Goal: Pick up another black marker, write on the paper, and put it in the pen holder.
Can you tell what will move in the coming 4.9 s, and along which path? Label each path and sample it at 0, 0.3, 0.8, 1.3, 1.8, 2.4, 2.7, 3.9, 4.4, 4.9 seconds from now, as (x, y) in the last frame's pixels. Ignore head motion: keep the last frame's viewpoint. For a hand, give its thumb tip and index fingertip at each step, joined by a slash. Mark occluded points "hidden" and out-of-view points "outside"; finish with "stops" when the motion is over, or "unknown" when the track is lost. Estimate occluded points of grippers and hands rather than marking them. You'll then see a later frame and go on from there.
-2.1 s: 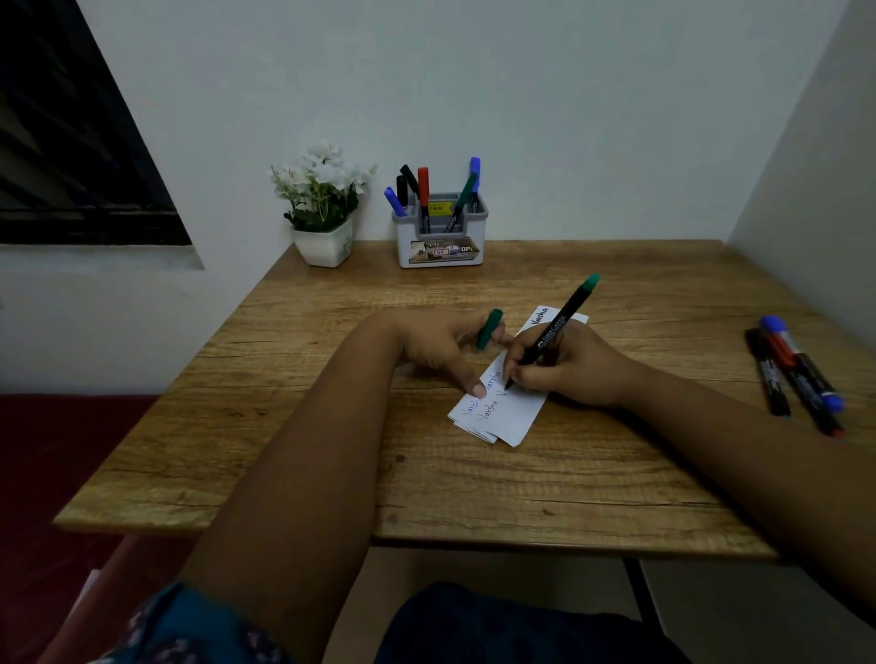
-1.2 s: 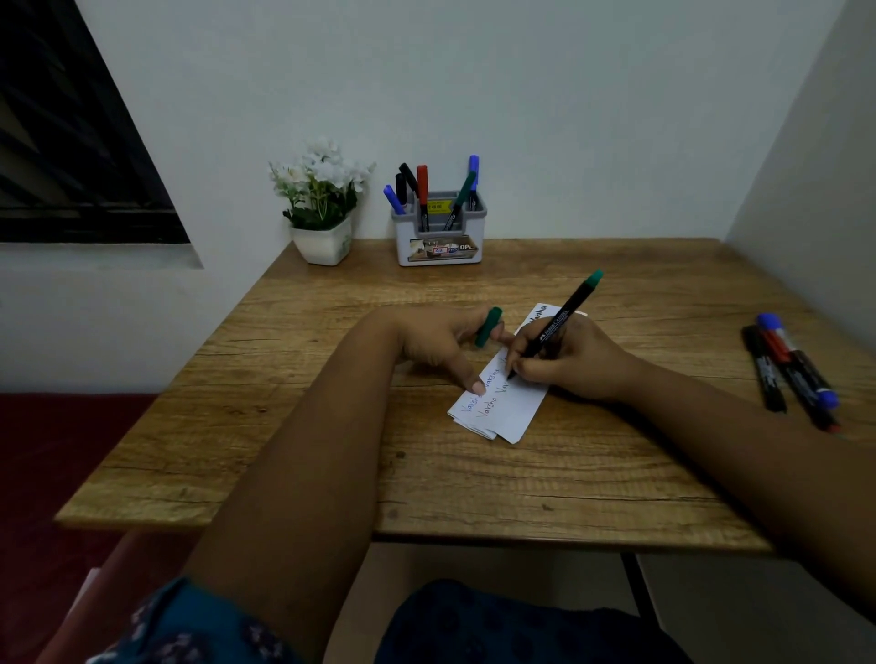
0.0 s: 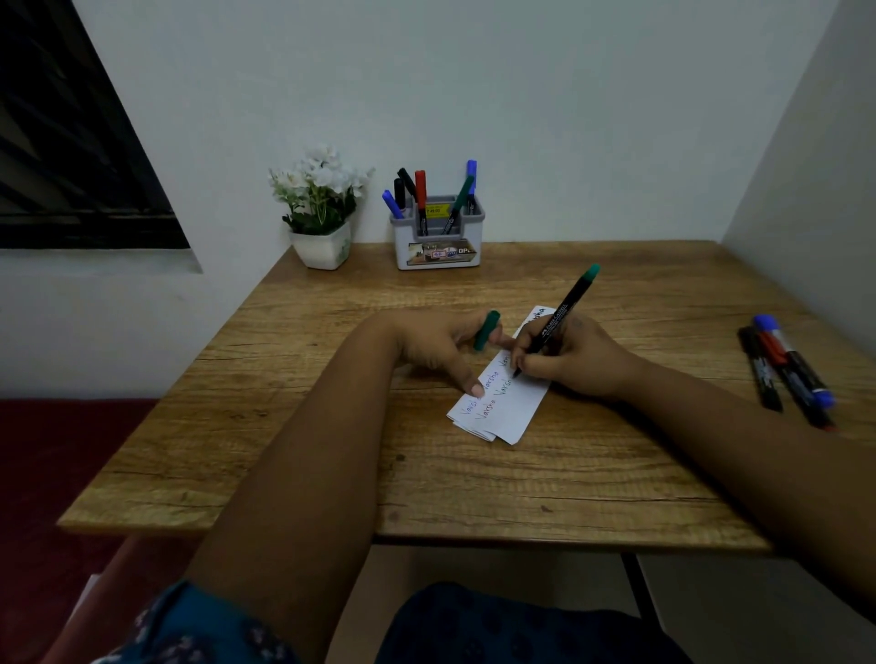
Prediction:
green marker: (557, 319) (563, 301) (554, 321) (556, 318) (571, 301) (571, 291) (555, 289) (561, 289) (521, 209) (467, 188)
folded white paper: (508, 387) (508, 387) (508, 387) (508, 387) (508, 387) (508, 387) (508, 387) (515, 374) (514, 354) (518, 364)
green marker cap: (486, 330) (486, 330) (486, 330) (487, 330) (486, 331) (488, 330) (494, 332) (498, 297) (531, 172) (468, 172)
left hand: (486, 395)/(507, 347) (487, 396)/(506, 341) (485, 392)/(505, 341) (484, 394)/(505, 342) (486, 396)/(504, 344) (489, 393)/(516, 346) (502, 385)/(518, 334) (497, 370)/(516, 335) (491, 342)/(512, 328) (490, 345)/(513, 325)
right hand: (517, 364)/(517, 367) (514, 335)/(515, 344) (517, 363)/(512, 365) (518, 361)/(513, 365) (525, 341)/(521, 342) (538, 290)/(539, 300) (526, 292)/(534, 297) (648, 210)/(524, 293) (524, 206)/(540, 140) (481, 191)/(470, 154)

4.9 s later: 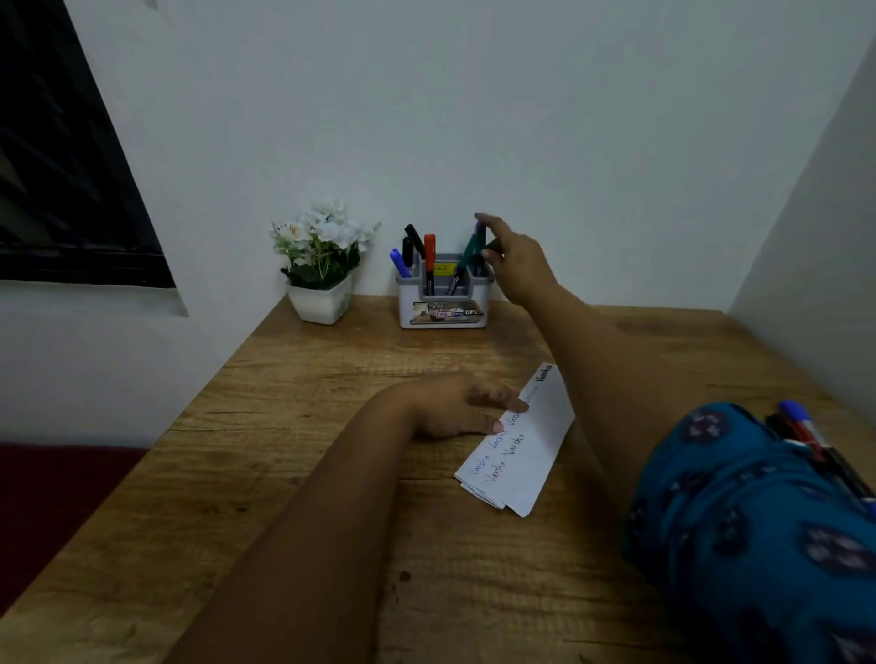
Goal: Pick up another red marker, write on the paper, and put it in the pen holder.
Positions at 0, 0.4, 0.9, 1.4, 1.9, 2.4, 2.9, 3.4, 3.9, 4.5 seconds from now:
black marker: outside outside outside (746, 506) outside (682, 431) (684, 448) (675, 445) (689, 442) (674, 440)
green marker cap: (480, 235) (469, 251) stops
black marker cap: hidden hidden hidden (581, 430) (523, 384) (524, 390) stops
left hand: (502, 424)/(526, 400) (528, 409)/(532, 398) (547, 423)/(552, 419) (566, 426)/(563, 409) (530, 454)/(519, 372) (522, 461)/(528, 393) (520, 459)/(530, 398) (521, 460)/(523, 397) (520, 458)/(533, 407) (523, 458)/(536, 407)
right hand: (491, 253)/(482, 216) (652, 335)/(646, 330) (797, 430)/(790, 424) (581, 418)/(565, 404) (645, 363)/(609, 317) (548, 394)/(544, 409) (555, 418)/(549, 422) (555, 419)/(547, 425) (562, 407)/(555, 414) (555, 412)/(549, 417)

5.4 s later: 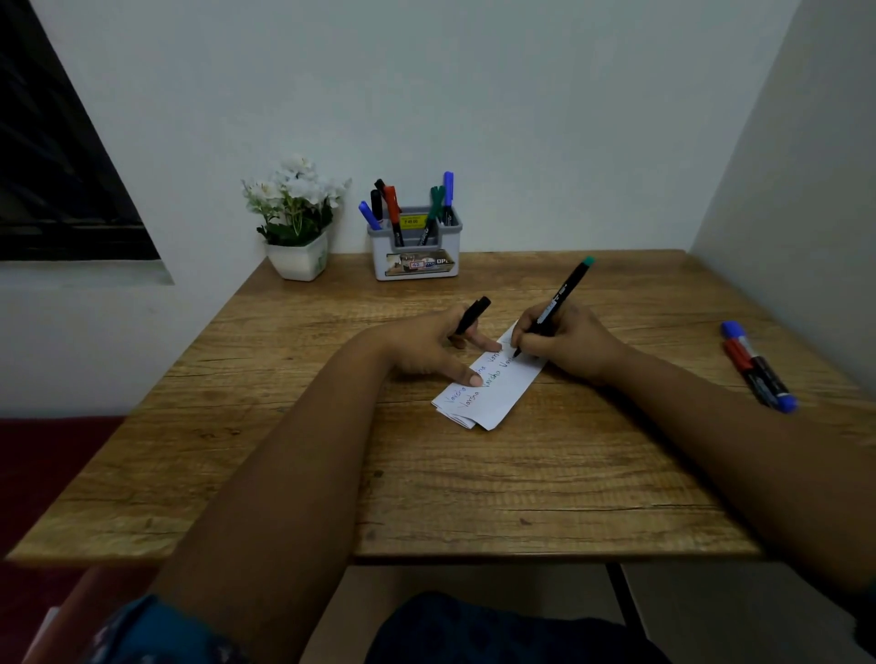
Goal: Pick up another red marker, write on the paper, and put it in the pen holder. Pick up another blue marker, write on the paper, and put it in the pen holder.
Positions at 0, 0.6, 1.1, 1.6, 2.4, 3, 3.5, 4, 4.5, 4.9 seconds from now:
black marker: (554, 305) (555, 303) (551, 308) (569, 273) (535, 292) (553, 261) (469, 180) (413, 185) (398, 195) (398, 195)
red marker: (749, 374) (749, 374) (749, 374) (749, 374) (749, 374) (749, 374) (749, 374) (749, 374) (720, 363) (697, 354)
folded white paper: (495, 379) (495, 379) (495, 379) (495, 379) (495, 379) (492, 365) (482, 355) (482, 355) (482, 355) (515, 363)
black marker cap: (472, 315) (472, 315) (473, 316) (473, 316) (494, 318) (514, 300) (457, 222) (414, 163) (392, 185) (392, 185)
red marker cap: (738, 356) (738, 356) (738, 356) (738, 356) (738, 356) (738, 356) (738, 356) (738, 356) (712, 350) (692, 345)
left hand: (484, 381)/(494, 333) (485, 381)/(493, 334) (481, 384)/(488, 325) (481, 383)/(492, 324) (497, 327)/(492, 337) (482, 364)/(489, 323) (469, 339)/(479, 325) (468, 339)/(483, 325) (468, 340)/(488, 326) (499, 339)/(520, 336)
right hand: (515, 338)/(512, 344) (518, 332)/(515, 340) (517, 338)/(512, 343) (553, 260)/(528, 279) (509, 293)/(511, 306) (541, 249)/(526, 271) (479, 185)/(487, 180) (413, 168)/(419, 140) (520, 204)/(501, 204) (741, 342)/(748, 339)

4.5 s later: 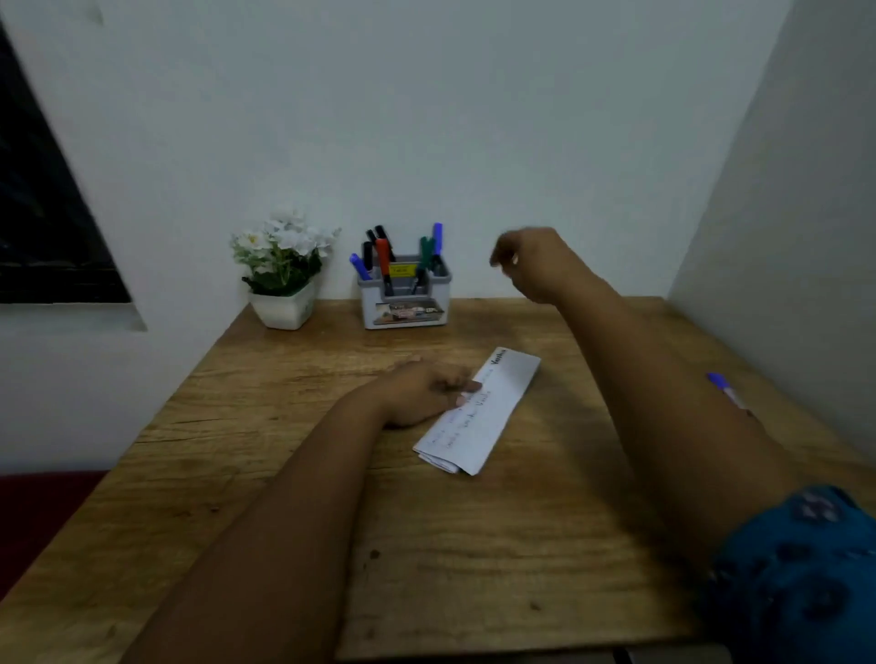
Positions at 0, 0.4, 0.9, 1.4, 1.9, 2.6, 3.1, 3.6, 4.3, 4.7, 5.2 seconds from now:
red marker: (714, 416) (690, 406) (661, 395) (637, 381) (609, 366) (574, 376) (566, 367) (566, 366) (571, 361) (572, 361) (591, 349)
thick blue marker: (736, 400) (736, 400) (658, 384) (674, 414) stops
folded white paper: (480, 411) (514, 421) (520, 424) (500, 438) (504, 435) (491, 443) (490, 442) (490, 442) (490, 442) (490, 442) (502, 446)
red marker cap: (706, 403) (687, 399) (663, 393) (580, 387) (494, 380) (483, 370) (482, 373) (483, 375) stops
blue marker cap: (717, 381) (717, 381) (645, 376) (631, 383) stops
left hand: (465, 396)/(484, 380) (497, 395)/(518, 392) (504, 406)/(514, 402) (514, 391)/(508, 400) (503, 423)/(491, 405) (503, 433)/(498, 368) (500, 432)/(494, 370) (500, 432)/(495, 376) (500, 433)/(497, 373) (500, 432)/(497, 377) (507, 436)/(503, 383)
right hand: (514, 259)/(495, 258) (734, 397)/(739, 393) (677, 401)/(680, 400) (528, 391)/(534, 403) (585, 335)/(562, 315) (533, 397)/(527, 395) (530, 400)/(526, 405) (527, 393)/(521, 399) (532, 393)/(529, 401) (532, 393)/(530, 401) (543, 366)/(538, 369)

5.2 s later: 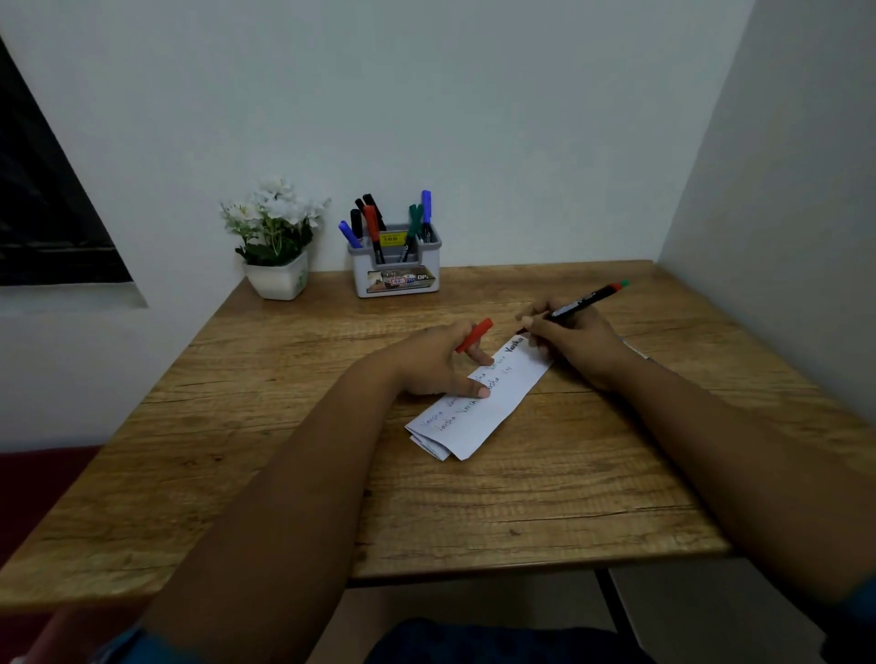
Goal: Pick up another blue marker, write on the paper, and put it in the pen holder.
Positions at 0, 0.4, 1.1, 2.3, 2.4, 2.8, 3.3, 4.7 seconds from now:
red marker: (574, 307) (562, 323) (557, 320) (578, 296) (576, 289) (545, 307) (518, 317) (425, 217)
red marker cap: (474, 335) (475, 334) (476, 334) (476, 336) (480, 335) (481, 338) (480, 345) (426, 202)
left hand: (491, 389)/(488, 341) (493, 386)/(487, 337) (494, 388)/(489, 338) (495, 387)/(490, 339) (495, 385)/(491, 337) (496, 387)/(493, 345) (494, 386)/(493, 343) (463, 368)/(472, 343)
right hand: (525, 323)/(521, 326) (515, 346)/(512, 345) (518, 353)/(513, 354) (534, 314)/(537, 308) (536, 298)/(540, 305) (527, 296)/(528, 315) (488, 324)/(491, 330) (423, 200)/(429, 184)

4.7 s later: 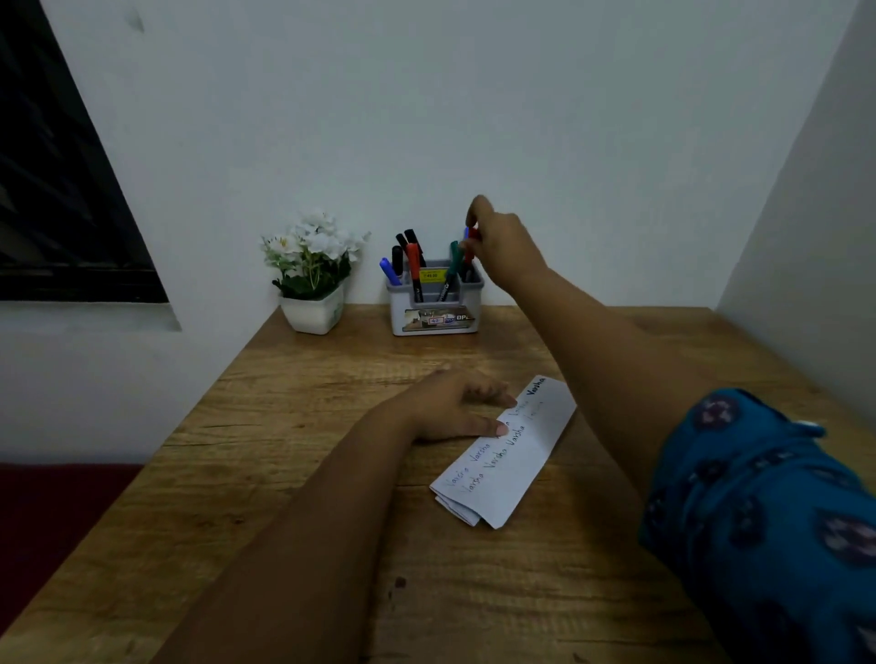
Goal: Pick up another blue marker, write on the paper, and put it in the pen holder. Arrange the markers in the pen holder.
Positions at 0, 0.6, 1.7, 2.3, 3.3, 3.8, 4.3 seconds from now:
thick blue marker: (734, 444) (734, 444) (626, 389) (632, 378) (621, 385) (614, 380) (608, 377)
folded white paper: (508, 452) (508, 452) (521, 460) (507, 476) (509, 488) stops
blue marker cap: (680, 406) (680, 406) (536, 412) (511, 416) (503, 410) stops
left hand: (508, 426)/(517, 397) (524, 427)/(525, 409) (554, 434)/(536, 416) (552, 448)/(538, 409) (547, 440)/(547, 402) stops
right hand: (469, 239)/(476, 222) (663, 372)/(661, 362) (596, 373)/(577, 338) (572, 373)/(568, 388) (571, 403)/(564, 398) (563, 393)/(564, 400) (563, 398)/(560, 399)

